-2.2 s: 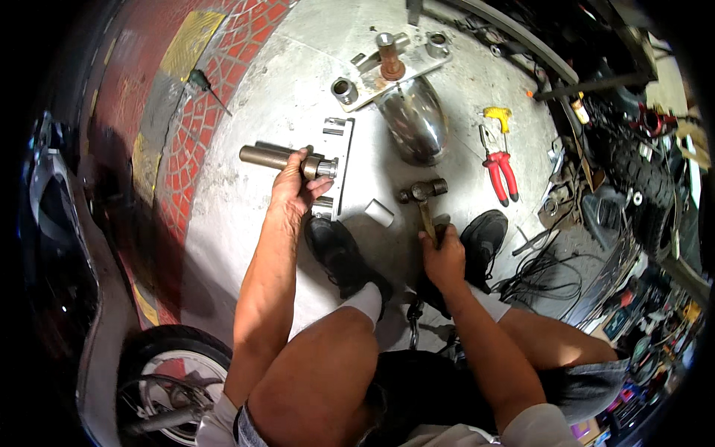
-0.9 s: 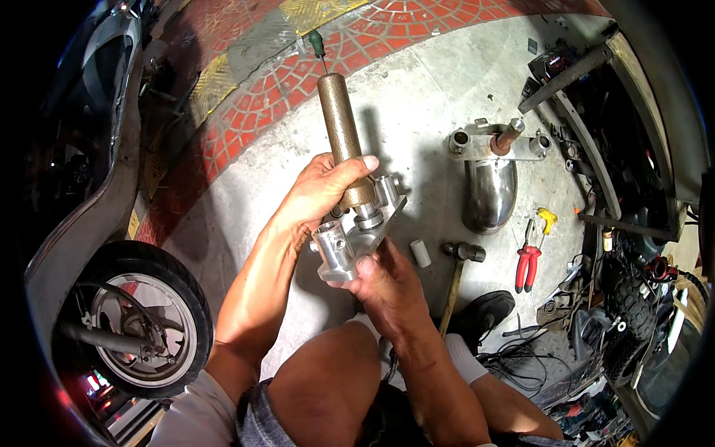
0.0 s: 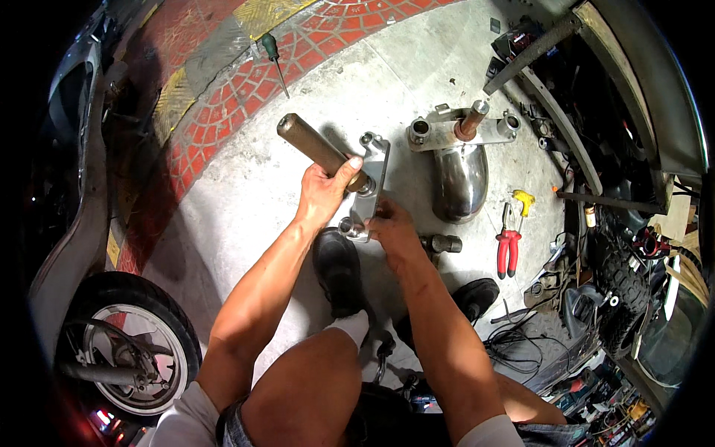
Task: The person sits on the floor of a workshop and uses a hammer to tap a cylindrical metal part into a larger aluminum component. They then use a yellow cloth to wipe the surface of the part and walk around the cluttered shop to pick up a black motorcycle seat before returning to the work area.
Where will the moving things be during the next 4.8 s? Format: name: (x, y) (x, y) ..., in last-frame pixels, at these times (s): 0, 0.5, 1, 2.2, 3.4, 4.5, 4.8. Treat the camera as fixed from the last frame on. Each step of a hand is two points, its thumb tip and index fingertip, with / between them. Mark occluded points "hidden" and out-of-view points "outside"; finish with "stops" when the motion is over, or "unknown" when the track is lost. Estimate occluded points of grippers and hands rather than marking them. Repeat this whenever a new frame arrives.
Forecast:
aluminum triple clamp with steering stem: (369, 188) (365, 184) (476, 161) hidden hidden hidden hidden
brown steel pipe: (323, 152) (296, 162) (302, 180) (417, 239) stops
left hand: (359, 161)/(355, 169) (315, 149)/(339, 161) (305, 171)/(327, 174) unknown
right hand: (367, 220)/(365, 202) (354, 215)/(370, 192) (473, 249)/(505, 199) unknown

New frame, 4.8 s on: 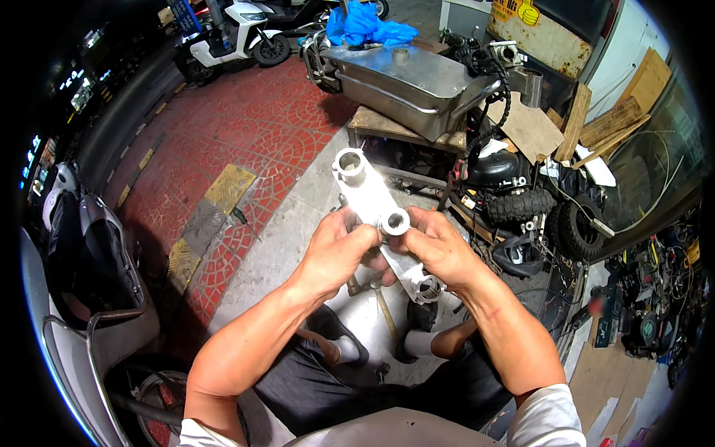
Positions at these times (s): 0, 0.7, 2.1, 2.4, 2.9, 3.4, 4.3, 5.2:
aluminum triple clamp with steering stem: (387, 225) (352, 225) (245, 203) (295, 200) (296, 209) (288, 209) (333, 204) (321, 218)
yellow T-handle hex key: (416, 230) (416, 230) (416, 230) (416, 230) (416, 230) (416, 230) (533, 178) (437, 220)
left hand: (386, 224)/(391, 220) (336, 226)/(339, 225) (257, 212)/(252, 227) (315, 218)/(304, 221) (313, 224)/(306, 235) (301, 219)/(300, 221) (310, 208)/(347, 220) (306, 223)/(336, 236)
right hand: (396, 238)/(381, 228) (378, 231)/(376, 232) (463, 215)/(466, 204) (462, 333)/(460, 335) (443, 272)/(444, 275) (428, 249)/(436, 249) (470, 196)/(475, 184) (367, 220)/(374, 224)

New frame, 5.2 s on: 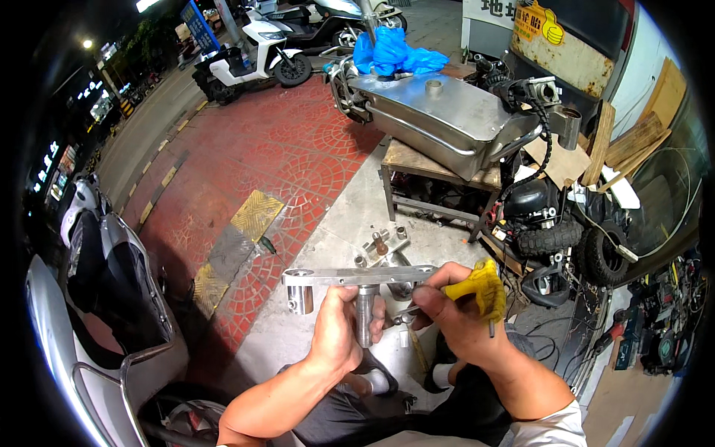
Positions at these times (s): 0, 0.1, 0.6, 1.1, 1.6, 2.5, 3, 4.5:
yellow T-handle hex key: (478, 291) (474, 298) (465, 319) (465, 310) (465, 316) (463, 321) (456, 312) (460, 316)
left hand: (349, 286)/(377, 296) (348, 285)/(380, 294) (354, 290)/(385, 304) (358, 292)/(388, 302) (354, 290)/(383, 307) (332, 281)/(370, 289) (336, 283)/(373, 299) (339, 286)/(371, 287)
right hand: (414, 296)/(420, 297) (411, 298)/(414, 298) (418, 288)/(405, 300) (424, 276)/(403, 305) (433, 284)/(403, 304) (438, 287)/(402, 306) (430, 280)/(397, 307) (435, 284)/(389, 310)

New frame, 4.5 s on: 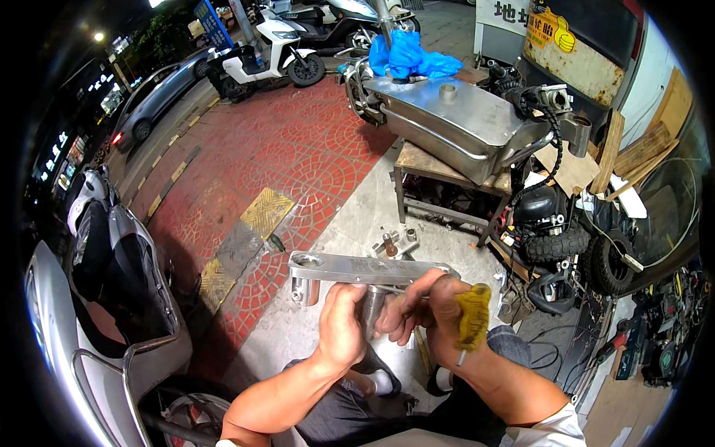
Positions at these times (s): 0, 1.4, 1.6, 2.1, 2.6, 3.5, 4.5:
yellow T-handle hex key: (473, 314) (466, 313) (464, 311) (465, 309) (463, 308) (457, 318) (462, 314)
left hand: (353, 284)/(383, 285) (347, 281)/(379, 295) (347, 282)/(378, 293) (345, 279)/(381, 290) (343, 278)/(379, 290) (336, 270)/(368, 277) (350, 283)/(375, 307)
right hand: (450, 282)/(402, 307) (437, 277)/(400, 306) (432, 278)/(400, 308) (437, 274)/(400, 303) (431, 273)/(400, 305) (421, 288)/(397, 302) (431, 279)/(395, 307)

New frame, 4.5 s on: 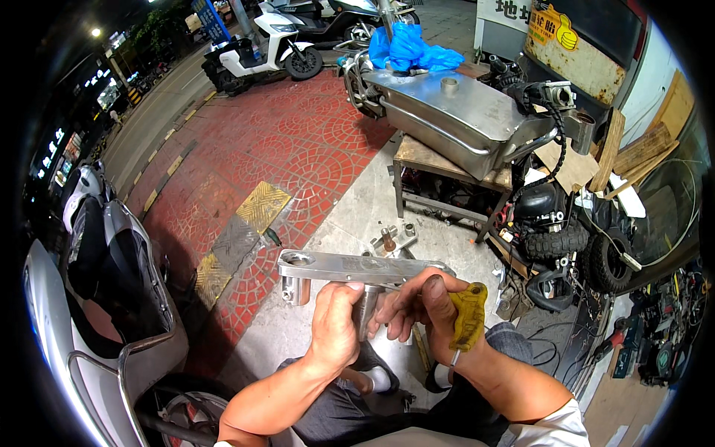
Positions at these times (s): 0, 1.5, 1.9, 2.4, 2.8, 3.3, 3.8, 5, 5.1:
yellow T-handle hex key: (468, 314) (463, 313) (470, 310) (463, 321) (466, 322) (462, 310) (465, 315) (466, 316) (481, 327)
left hand: (351, 280)/(376, 305) (347, 280)/(378, 293) (348, 283)/(384, 279) (344, 284)/(377, 298) (343, 284)/(375, 294) (351, 287)/(380, 300) (353, 285)/(377, 310) (346, 283)/(378, 301) (345, 281)/(377, 296)
right hand: (437, 277)/(398, 306) (416, 279)/(395, 313) (435, 276)/(404, 308) (412, 284)/(393, 321) (423, 284)/(394, 317) (412, 278)/(400, 315) (427, 280)/(402, 309) (427, 287)/(404, 310) (442, 293)/(418, 311)

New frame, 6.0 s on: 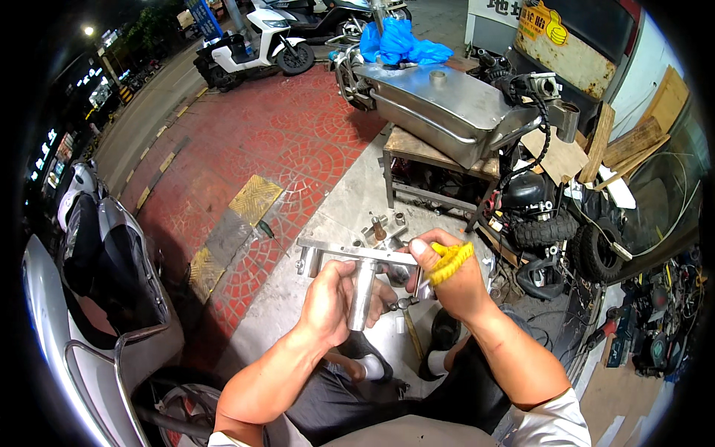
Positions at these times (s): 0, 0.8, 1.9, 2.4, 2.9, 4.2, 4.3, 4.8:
aluminum triple clamp with steering stem: (364, 260) (370, 244) (398, 282) (389, 274) (380, 260) (470, 249) stops
yellow T-handle hex key: (449, 263) (447, 245) (431, 311) (449, 286) (472, 295) hidden hidden hidden
left hand: (347, 262)/(385, 273) (354, 218)/(376, 217) (384, 228)/(421, 241) (373, 229)/(402, 245) (371, 237)/(389, 248) (474, 227)/(473, 239) (485, 228)/(482, 237) (472, 220)/(473, 233)
right hand: (414, 246)/(411, 253) (425, 234)/(405, 253) (405, 299)/(413, 267) (424, 283)/(433, 249) (477, 302)/(484, 292) (490, 237)/(506, 226) stops

